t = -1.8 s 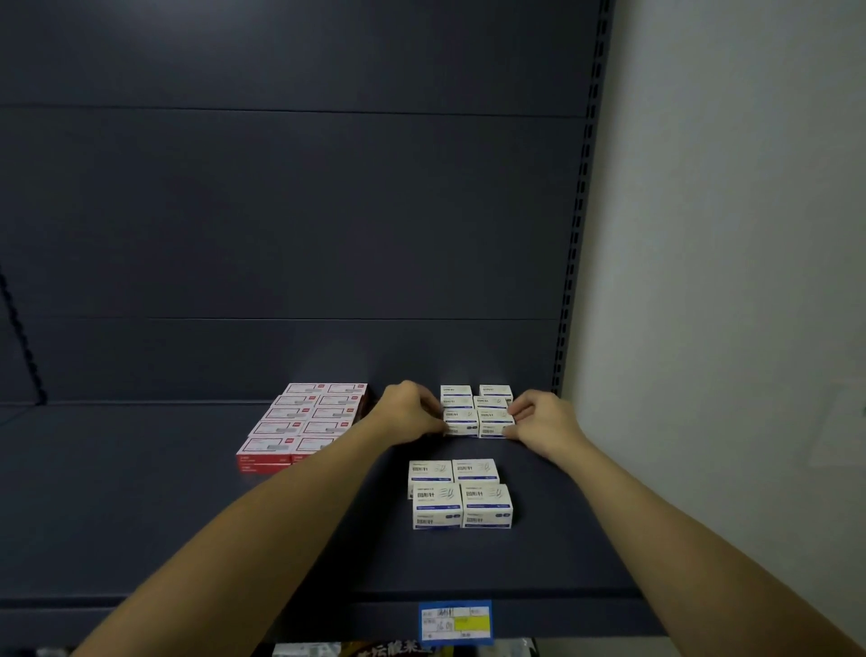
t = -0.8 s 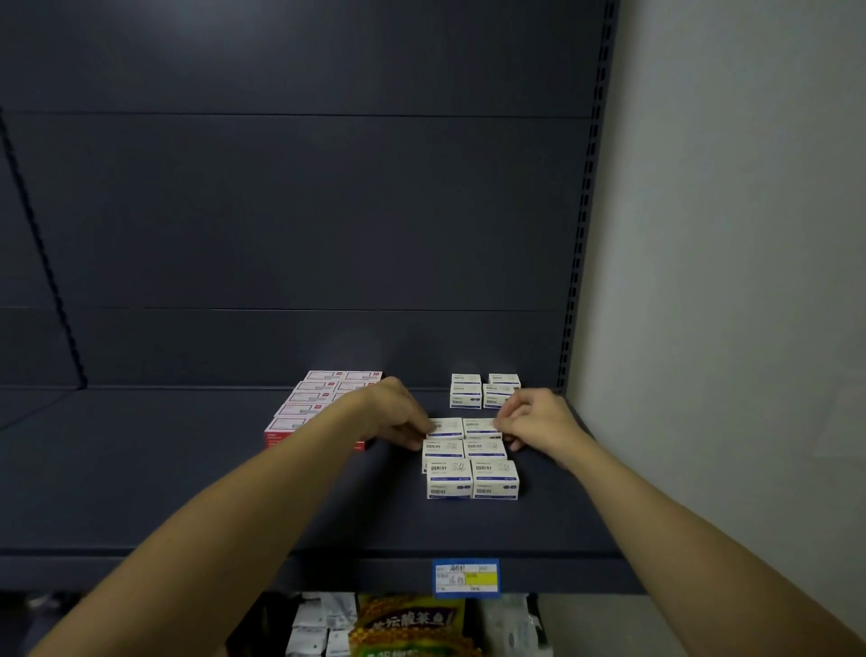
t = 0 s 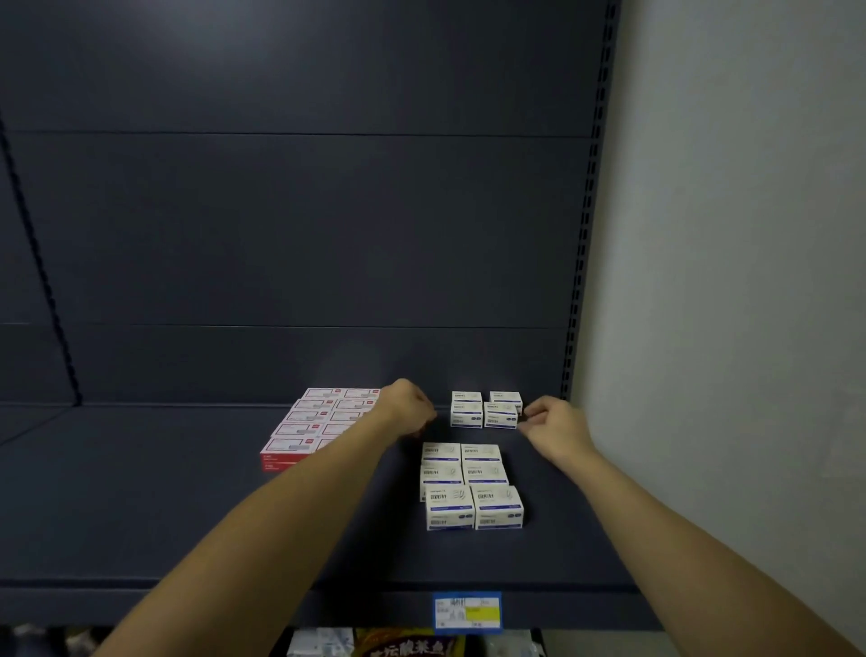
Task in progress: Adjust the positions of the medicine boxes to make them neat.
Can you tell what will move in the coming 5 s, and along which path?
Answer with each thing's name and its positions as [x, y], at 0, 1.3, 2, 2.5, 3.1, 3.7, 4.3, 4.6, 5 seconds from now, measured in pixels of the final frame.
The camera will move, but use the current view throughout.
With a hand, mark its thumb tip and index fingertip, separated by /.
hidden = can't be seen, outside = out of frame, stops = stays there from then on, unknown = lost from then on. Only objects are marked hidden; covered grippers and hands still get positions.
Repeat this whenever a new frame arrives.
pair of white and blue boxes: [483, 415] [455, 430] stops
pair of white and blue boxes: [486, 397] [486, 397] [486, 397] [486, 397] [466, 404] [457, 418] stops
left hand: [431, 412]/[432, 414] [414, 433]/[420, 422] [413, 434]/[420, 428] [438, 401]/[440, 399] [430, 400]/[435, 402] [424, 419]/[425, 418] [409, 425]/[418, 432] [403, 443]/[399, 439] [391, 472]/[413, 473]
right hand: [519, 425]/[523, 417] [480, 431]/[484, 427] [490, 432]/[493, 424] [519, 403]/[526, 397] [495, 400]/[494, 400] [485, 421]/[490, 419] [508, 433]/[495, 433] [514, 456]/[519, 455] [526, 476]/[511, 478]

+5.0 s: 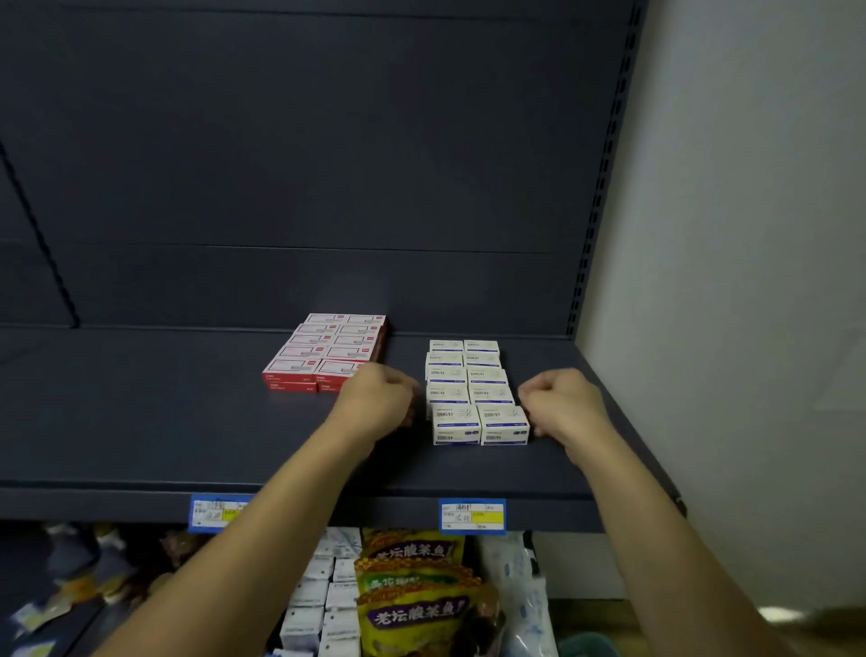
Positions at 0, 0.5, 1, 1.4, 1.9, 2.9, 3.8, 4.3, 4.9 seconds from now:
left hand: [398, 392]/[420, 393] [423, 410]/[446, 394] [392, 391]/[412, 378] [409, 338]/[428, 348] [420, 336]/[426, 342] [392, 314]/[395, 313] [273, 333]/[279, 336] [257, 353]/[256, 363] [276, 360]/[273, 372]
right hand: [533, 398]/[518, 399] [522, 417]/[512, 408] [545, 398]/[531, 379] [507, 339]/[504, 347] [494, 337]/[496, 332] [491, 330]/[496, 316] [421, 330]/[425, 319] [363, 355]/[358, 358] [348, 370]/[356, 376]

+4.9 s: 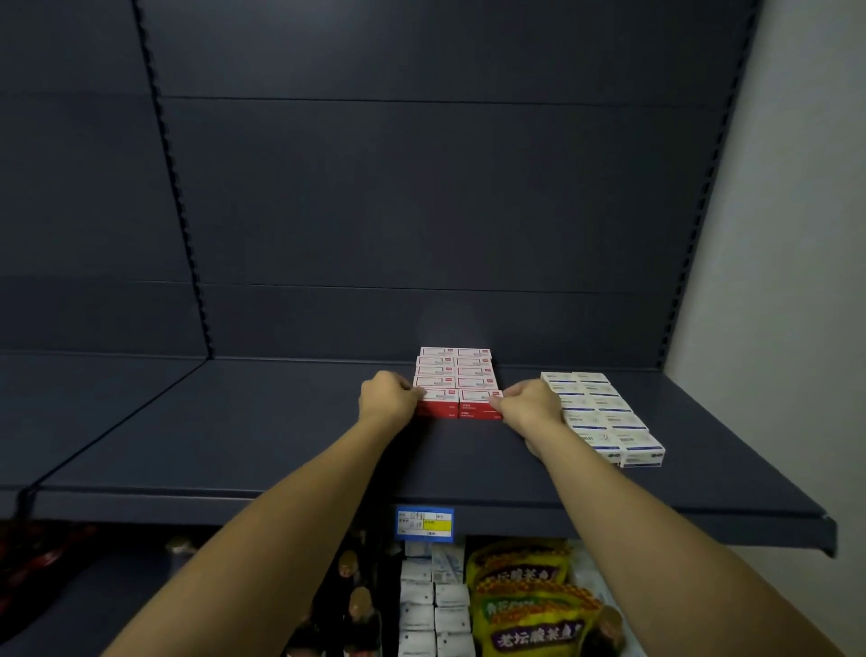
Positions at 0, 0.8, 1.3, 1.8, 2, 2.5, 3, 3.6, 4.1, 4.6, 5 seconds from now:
bunch of red and white boxes: [459, 404] [433, 421] [430, 439] [431, 460] stops
bunch of red and white boxes: [456, 382] [456, 382] [456, 382] [456, 382] [456, 382] [456, 382] [454, 391] [436, 410] [434, 425] stops
left hand: [419, 388]/[415, 399] [394, 412]/[371, 396] [390, 431]/[375, 430] [384, 450]/[368, 442] [376, 415]/[359, 414] [398, 372]/[394, 377] [419, 384]/[410, 384] [396, 402]/[387, 403] [390, 418]/[385, 421] [386, 425]/[385, 427] [385, 422]/[381, 429]
right hand: [489, 398]/[496, 403] [476, 419]/[486, 414] [473, 430]/[481, 439] [479, 450]/[491, 453] [494, 411]/[504, 421] [492, 380]/[506, 386] [485, 382]/[494, 385] [468, 402]/[478, 400] [469, 421]/[478, 417] stops

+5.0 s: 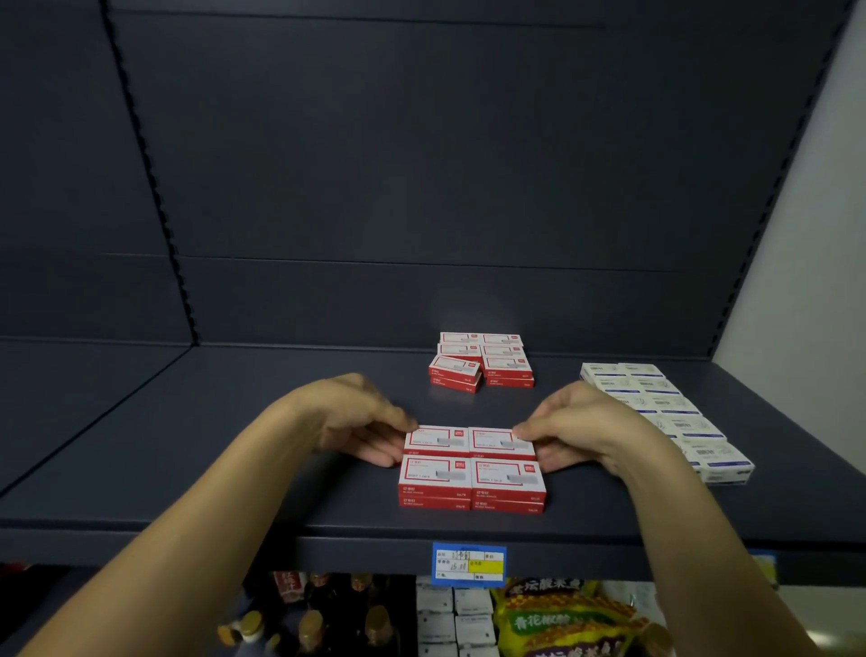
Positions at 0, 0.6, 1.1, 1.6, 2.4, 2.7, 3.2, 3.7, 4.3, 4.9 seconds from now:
bunch of red and white boxes: [482, 371] [483, 370] [482, 372] [481, 372] [480, 372] [480, 371] [478, 377] [469, 407] [469, 424] [470, 423]
left hand: [411, 431]/[406, 439] [454, 381]/[438, 361] [453, 379]/[436, 369] [453, 383]/[434, 367] [445, 376]/[435, 364] [447, 374]/[436, 365] [444, 377]/[438, 377] [410, 391]/[406, 409] [408, 410]/[404, 431] [401, 410]/[401, 427]
right hand: [513, 435]/[524, 430] [509, 383]/[525, 357] [511, 388]/[520, 371] [513, 389]/[521, 372] [508, 381]/[521, 364] [508, 380]/[520, 367] [509, 385]/[520, 375] [529, 387]/[530, 424] [536, 411]/[544, 449] [532, 417]/[532, 443]

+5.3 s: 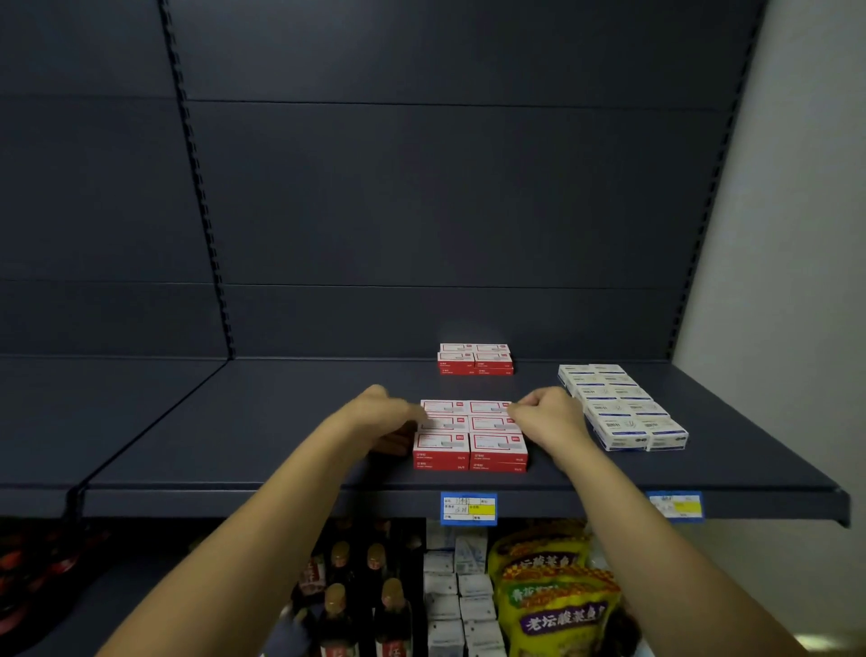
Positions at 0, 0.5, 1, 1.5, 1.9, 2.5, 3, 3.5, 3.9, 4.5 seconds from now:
bunch of red and white boxes: [475, 363] [475, 363] [475, 363] [475, 366] [476, 367] [471, 385] [468, 391] stops
left hand: [432, 418]/[408, 411] [430, 427]/[410, 414] [409, 366]/[413, 375] [444, 355]/[440, 359] [448, 355]/[437, 360] [436, 375]/[424, 372] [436, 390]/[420, 386] [429, 390]/[415, 388] [429, 390]/[411, 384] [416, 364]/[408, 368]
right hand: [511, 407]/[513, 413] [507, 417]/[515, 420] [521, 376]/[523, 375] [507, 351]/[509, 359] [504, 358]/[511, 363] [498, 376]/[509, 380] [501, 391]/[510, 393] [502, 394]/[508, 395] [505, 398]/[510, 399] [514, 370]/[515, 377]

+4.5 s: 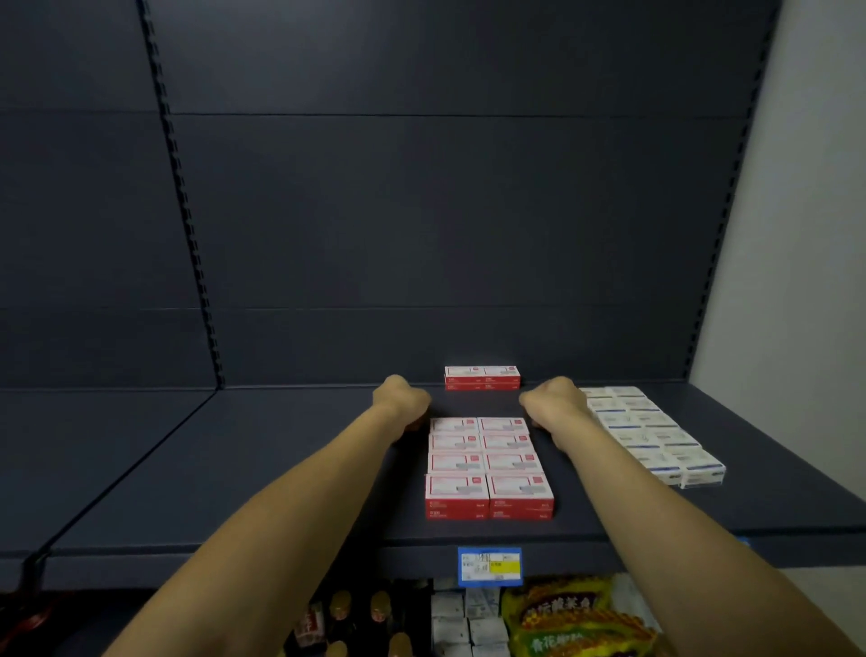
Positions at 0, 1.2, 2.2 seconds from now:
bunch of red and white boxes: [482, 377] [481, 384] [475, 411]
left hand: [420, 395]/[411, 400] [456, 373]/[441, 382] [444, 410]/[416, 413]
right hand: [528, 400]/[529, 407] [505, 377]/[516, 384] [511, 411]/[519, 416]

